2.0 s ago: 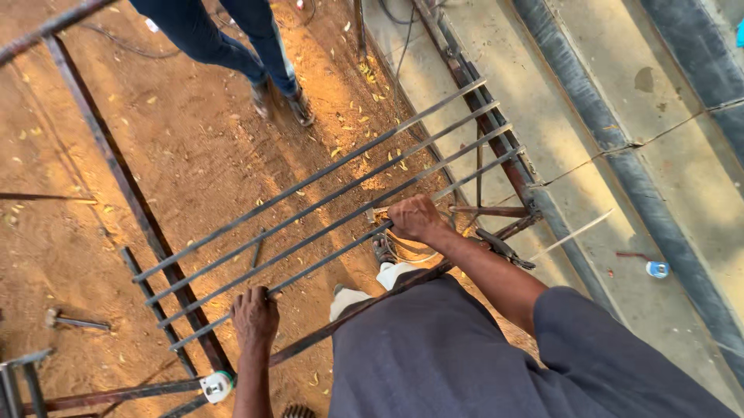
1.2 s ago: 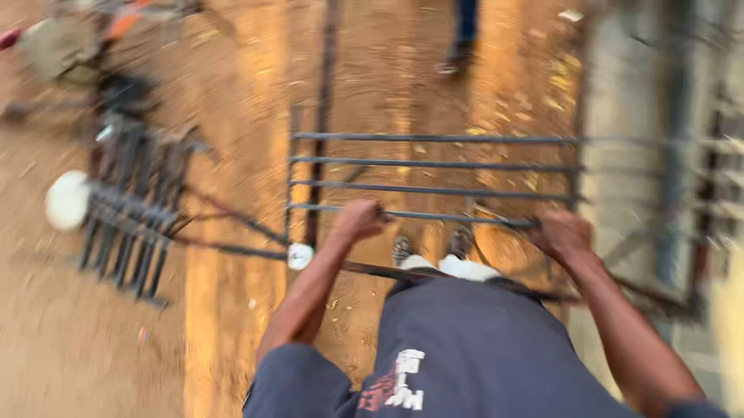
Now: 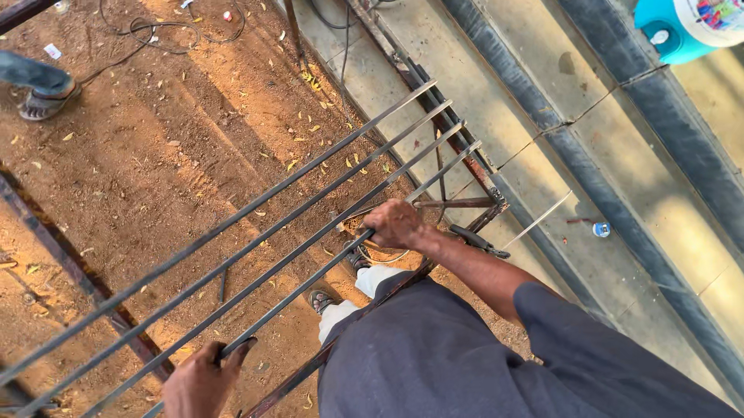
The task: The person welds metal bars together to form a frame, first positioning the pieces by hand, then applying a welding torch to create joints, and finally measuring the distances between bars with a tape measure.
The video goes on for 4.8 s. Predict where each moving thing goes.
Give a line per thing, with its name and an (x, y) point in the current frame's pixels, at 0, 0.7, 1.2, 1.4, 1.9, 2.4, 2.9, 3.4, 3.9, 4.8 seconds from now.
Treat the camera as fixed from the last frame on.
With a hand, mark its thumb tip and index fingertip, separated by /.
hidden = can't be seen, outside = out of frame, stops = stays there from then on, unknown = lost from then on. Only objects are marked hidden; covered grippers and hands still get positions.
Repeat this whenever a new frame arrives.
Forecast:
four-bar metal grille: (267, 253) (314, 246) (298, 244) (302, 243) (299, 234) (298, 236) (302, 240) (297, 238) (302, 239) (308, 232)
left hand: (243, 351)/(224, 358) (221, 355)/(201, 362) (201, 279)/(188, 279) (211, 266)/(197, 265) (268, 329)/(235, 281) (252, 334)/(240, 292) (271, 321)/(217, 283) (273, 313)/(216, 280) (274, 313)/(218, 279) (275, 303)/(225, 274)
right hand: (372, 221)/(383, 231) (371, 207)/(375, 206) (326, 176)/(329, 172) (324, 180)/(328, 173) (359, 214)/(356, 167) (372, 238)/(366, 192) (383, 238)/(367, 196) (378, 236)/(366, 188) (382, 236)/(368, 192) (382, 227)/(362, 189)

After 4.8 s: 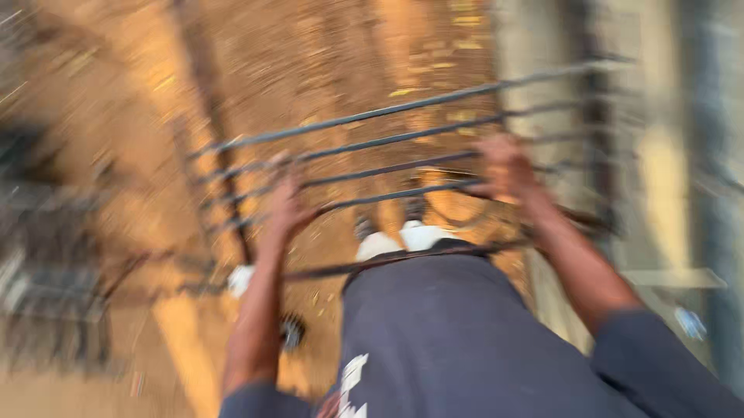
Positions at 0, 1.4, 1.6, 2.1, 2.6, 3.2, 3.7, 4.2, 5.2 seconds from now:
four-bar metal grille: (395, 157) (408, 140) (419, 138) (363, 155) (363, 155) (363, 155) (363, 155) (363, 155) (358, 148)
thin dark marking rod: hidden hidden hidden hidden hidden (323, 219) hidden hidden (211, 120)
left hand: (333, 206)/(305, 156) (373, 221)/(340, 199) (369, 268)/(345, 254) (382, 328)/(379, 330) (429, 346)/(400, 360) (420, 341)/(413, 351) (416, 342)/(409, 349) (374, 305)/(365, 304) (336, 150)/(306, 145)
right hand: (467, 191)/(470, 143) (463, 181)/(471, 138) (461, 182)/(468, 136) (361, 318)/(350, 311) (348, 262)/(345, 248) (316, 219)/(314, 217) (340, 241)/(340, 235) (322, 312)/(322, 309) (196, 130)/(192, 124)

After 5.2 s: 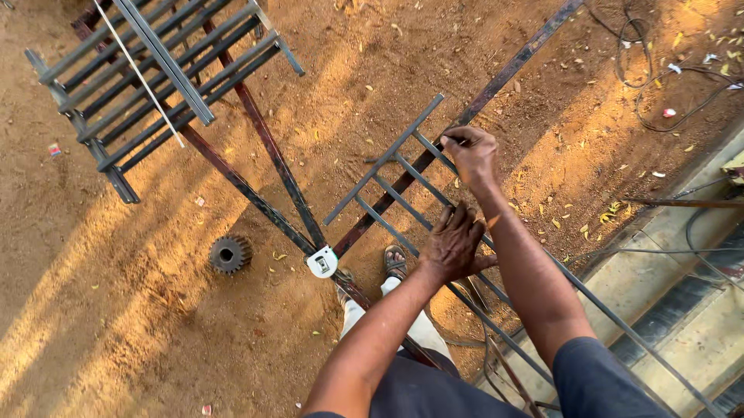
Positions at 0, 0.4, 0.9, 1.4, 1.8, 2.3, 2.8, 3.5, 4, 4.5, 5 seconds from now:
four-bar metal grille: (517, 284) (513, 285) (521, 274) (520, 275) (515, 256) (504, 235) (532, 286) stops
long square metal crossbar: (163, 58) (163, 58) (163, 58) (163, 58) (163, 58) (163, 58) (161, 51) (150, 46) (328, 183) (524, 315) (527, 310)
thin dark marking rod: (457, 142) (452, 141) (450, 138) (488, 162) hidden hidden hidden hidden hidden hidden (526, 399)
left hand: (499, 263)/(477, 226) (497, 261)/(467, 228) (495, 258)/(473, 228) (500, 257)/(475, 223) (497, 245)/(481, 203) (334, 200)/(334, 192) (200, 46)/(190, 53) (187, 41)/(178, 37) (337, 187)/(349, 174) (509, 291)/(509, 278) (505, 283)/(507, 271)
right hand: (436, 132)/(440, 125) (438, 134)/(441, 127) (438, 140)/(439, 130) (475, 159)/(477, 154) (510, 206)/(526, 200) (513, 214)/(549, 207) (400, 261)/(436, 246) (408, 323)/(433, 316) (423, 349)/(441, 344) (505, 400)/(514, 394) (522, 393)/(530, 385)

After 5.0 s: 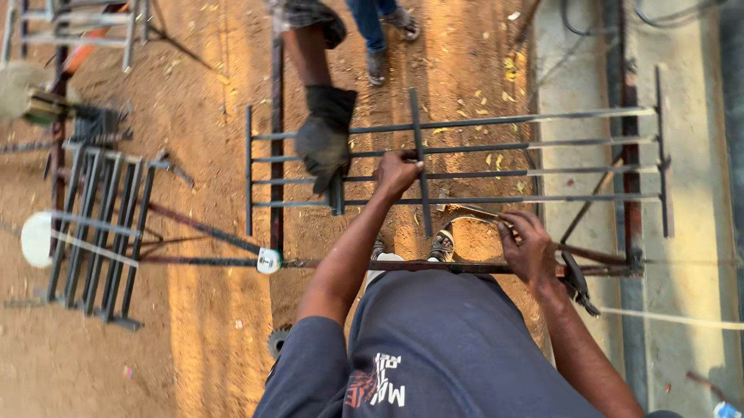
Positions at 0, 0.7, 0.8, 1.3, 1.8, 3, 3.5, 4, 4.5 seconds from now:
white and green tape measure: (269, 261) (269, 261) (269, 261) (269, 261) (269, 261) (270, 250) (287, 243) (367, 220) (480, 283)
bundle of short metal bars: (336, 194) (344, 145) (345, 141) (342, 139) (152, 217) (96, 269) stops
short dark metal spacer bar: hidden hidden hidden hidden hidden hidden hidden (365, 149) (397, 149)
thin dark marking rod: (507, 226) (452, 215) (449, 213) (433, 204) (418, 196) (366, 217) (398, 234) (429, 250) (459, 265)
left hand: (423, 167)/(419, 158) (370, 158)/(322, 146) (371, 159)/(327, 146) (351, 152)/(337, 142) (168, 213)/(170, 217) (303, 242)/(269, 227) (313, 240)/(298, 227) (379, 224)/(378, 226) (408, 151)/(407, 157)
right hand: (499, 225)/(501, 215) (450, 215)/(450, 206) (443, 210)/(442, 202) (419, 214)/(419, 206) (409, 197)/(413, 190) (359, 217)/(358, 208) (346, 232)/(339, 217) (372, 232)/(377, 211) (471, 280)/(482, 269)

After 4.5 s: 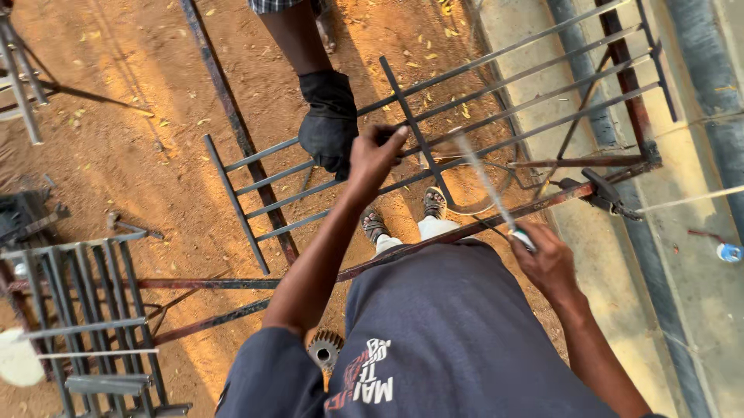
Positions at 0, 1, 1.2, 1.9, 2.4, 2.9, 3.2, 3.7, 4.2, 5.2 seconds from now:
white and green tape measure: (524, 240) (489, 146) (459, 170) (429, 197) (406, 235) (524, 234) (528, 229) (510, 278) (512, 342) (506, 349)
long square metal crossbar: (417, 132) (417, 132) (417, 132) (417, 132) (417, 132) (417, 132) (434, 121) (417, 127) (420, 138) (426, 152)
short dark metal spacer bar: (389, 132) (254, 191) (162, 317) (261, 261) (345, 214) (394, 105) (406, 105) (393, 112) (393, 115) (416, 156)
thin dark marking rod: (491, 228) (469, 152) hidden hidden hidden (495, 235) (498, 232) (483, 266) hidden hidden
left hand: (404, 130)/(400, 137) (270, 198)/(278, 201) (162, 307)/(168, 308) (91, 371)/(88, 381) (361, 200)/(370, 208) (408, 100)/(403, 104) (425, 105)/(411, 96) (411, 117)/(398, 103) (410, 117)/(402, 104) (425, 156)/(414, 167)
right hand: (509, 238)/(515, 223) (479, 148)/(481, 134) (453, 169)/(458, 156) (430, 198)/(431, 182) (402, 231)/(403, 215) (503, 231)/(511, 219) (509, 228)/(515, 216) (495, 271)/(503, 264) (499, 332)/(507, 327) (493, 338)/(503, 332)

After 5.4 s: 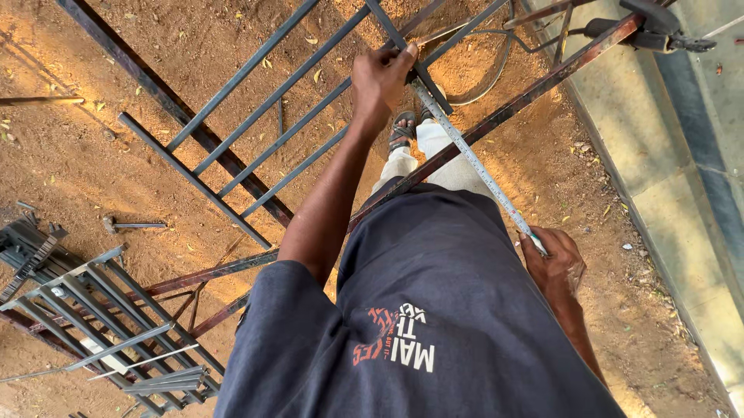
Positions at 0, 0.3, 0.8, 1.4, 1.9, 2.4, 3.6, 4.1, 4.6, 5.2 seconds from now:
white and green tape measure: (538, 245) (538, 246) (537, 245) (536, 242) (539, 241) (539, 241) (586, 221) (568, 221) (546, 236) (533, 247)
long square metal crossbar: (401, 44) (403, 49) (401, 48) (401, 47) (403, 43) (403, 43) (393, 22) (393, 22) (390, 34) (395, 42)
short dark metal spacer bar: (399, 64) (399, 68) (400, 68) (397, 66) (399, 64) (399, 64) (407, 143) (388, 98) (383, 79) (384, 75)
left hand: (413, 49)/(406, 70) (408, 51)/(409, 68) (405, 50)/(405, 65) (402, 46)/(404, 59) (404, 44)/(405, 53) (406, 44)/(406, 63) (421, 135)/(424, 138) (403, 92)/(397, 83) (403, 73)/(392, 67) (402, 69)/(397, 69)
right hand: (524, 237)/(533, 229) (523, 236)/(532, 230) (522, 234)/(531, 226) (523, 234)/(531, 227) (524, 229)/(531, 222) (524, 229)/(531, 223) (566, 217)/(570, 204) (549, 218)/(553, 206) (529, 231)/(533, 221) (521, 236)/(524, 227)

